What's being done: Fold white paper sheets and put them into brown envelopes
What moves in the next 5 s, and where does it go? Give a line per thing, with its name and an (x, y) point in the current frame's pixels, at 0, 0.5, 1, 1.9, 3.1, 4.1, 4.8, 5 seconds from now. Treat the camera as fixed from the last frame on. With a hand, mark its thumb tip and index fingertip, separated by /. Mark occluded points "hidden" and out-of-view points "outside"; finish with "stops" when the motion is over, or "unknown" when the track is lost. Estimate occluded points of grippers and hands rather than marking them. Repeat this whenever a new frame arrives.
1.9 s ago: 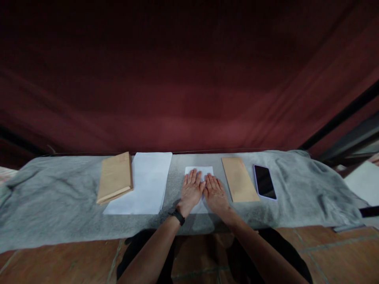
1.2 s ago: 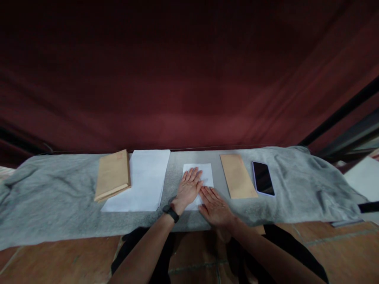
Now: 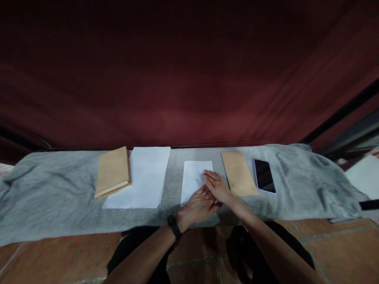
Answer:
folded white paper sheet: (198, 183) (200, 184) (200, 184) (205, 169) (201, 176) stops
left hand: (219, 208)/(221, 194) (203, 186)/(209, 180) (200, 177)/(196, 167) (194, 167)/(195, 164) (191, 188)/(191, 187) (189, 175)/(188, 178) (189, 174)/(187, 175) (188, 173)/(185, 173)
right hand: (206, 180)/(201, 176) (207, 175)/(206, 166) (212, 171)/(211, 165) (222, 161)/(222, 162) (214, 189)/(209, 186) (215, 179)/(218, 168) (208, 181)/(207, 171) (203, 185)/(201, 175)

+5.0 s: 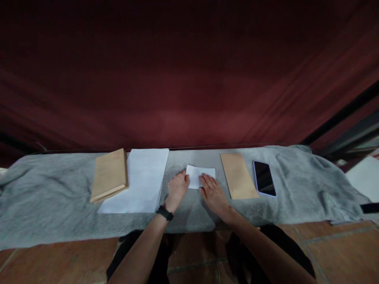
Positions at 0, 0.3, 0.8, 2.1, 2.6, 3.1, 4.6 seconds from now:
left hand: (187, 176)/(184, 176) (187, 177)/(184, 177) (187, 176)/(184, 176) (198, 183)/(190, 172) (191, 176)/(188, 166) (195, 173)/(193, 167) (185, 183)/(191, 170)
right hand: (202, 188)/(200, 178) (203, 186)/(203, 176) (203, 186)/(204, 175) (209, 186)/(210, 174) (204, 192)/(208, 178) (205, 190)/(206, 177) (211, 188)/(209, 177)

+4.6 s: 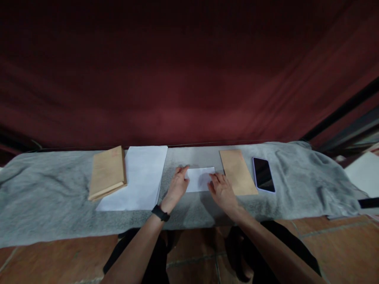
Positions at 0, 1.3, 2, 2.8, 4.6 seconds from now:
left hand: (184, 180)/(190, 167) (198, 185)/(189, 171) (197, 200)/(195, 185) (196, 183)/(195, 171) (188, 172)/(188, 169)
right hand: (210, 184)/(208, 174) (207, 182)/(210, 170) (207, 180)/(210, 170) (204, 180)/(203, 172) (213, 171)/(211, 173)

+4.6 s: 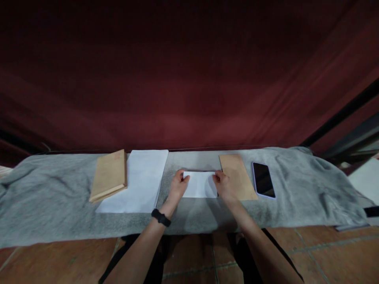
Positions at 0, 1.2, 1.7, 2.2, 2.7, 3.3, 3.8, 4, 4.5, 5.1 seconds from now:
left hand: (188, 176)/(188, 173) (199, 189)/(194, 177) (194, 189)/(186, 178) (205, 194)/(205, 182) (206, 196)/(209, 181) (196, 190)/(192, 176) (193, 188)/(183, 175) (198, 194)/(194, 179) (199, 193)/(200, 182) (192, 184)/(194, 177)
right hand: (212, 176)/(211, 177) (204, 191)/(205, 179) (207, 191)/(208, 178) (209, 191)/(206, 182) (201, 189)/(202, 178) (203, 190)/(205, 177) (205, 190)/(210, 177) (207, 190)/(210, 176) (203, 189)/(203, 178) (208, 185)/(204, 174)

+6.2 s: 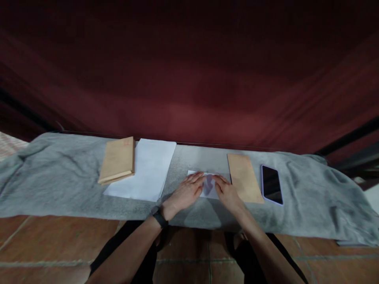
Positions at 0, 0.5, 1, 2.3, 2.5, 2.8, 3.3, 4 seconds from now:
folded white paper sheet: (204, 185) (203, 183) (205, 183) (210, 173) (204, 178) (206, 188) (201, 181) (200, 185)
left hand: (201, 189)/(206, 181) (207, 191)/(202, 176) (207, 192)/(199, 176) (197, 171)/(197, 169) (199, 170)/(198, 169) (205, 177)/(203, 176) (195, 176)/(195, 174) (211, 193)/(215, 182)
right hand: (216, 185)/(209, 178) (209, 189)/(211, 176) (212, 192)/(216, 176) (218, 174)/(216, 177) (211, 179)/(209, 180) (214, 178)/(212, 176) (217, 181)/(219, 183) (218, 186)/(218, 192)

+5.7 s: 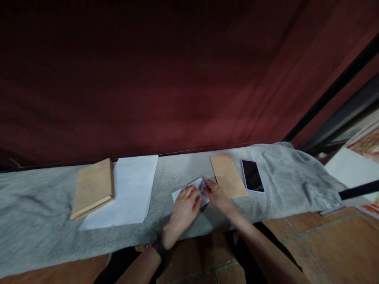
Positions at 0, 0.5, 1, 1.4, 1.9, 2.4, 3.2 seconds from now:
left hand: (200, 199)/(201, 194) (203, 198)/(204, 185) (195, 205)/(199, 192) (198, 200)/(200, 189) (200, 194)/(201, 182) (188, 197)/(184, 185) (185, 182)/(184, 184)
right hand: (204, 190)/(200, 187) (205, 192)/(201, 185) (208, 190)/(204, 184) (207, 192)/(204, 185) (209, 201)/(205, 196) (211, 212)/(207, 202) (198, 204)/(191, 189)

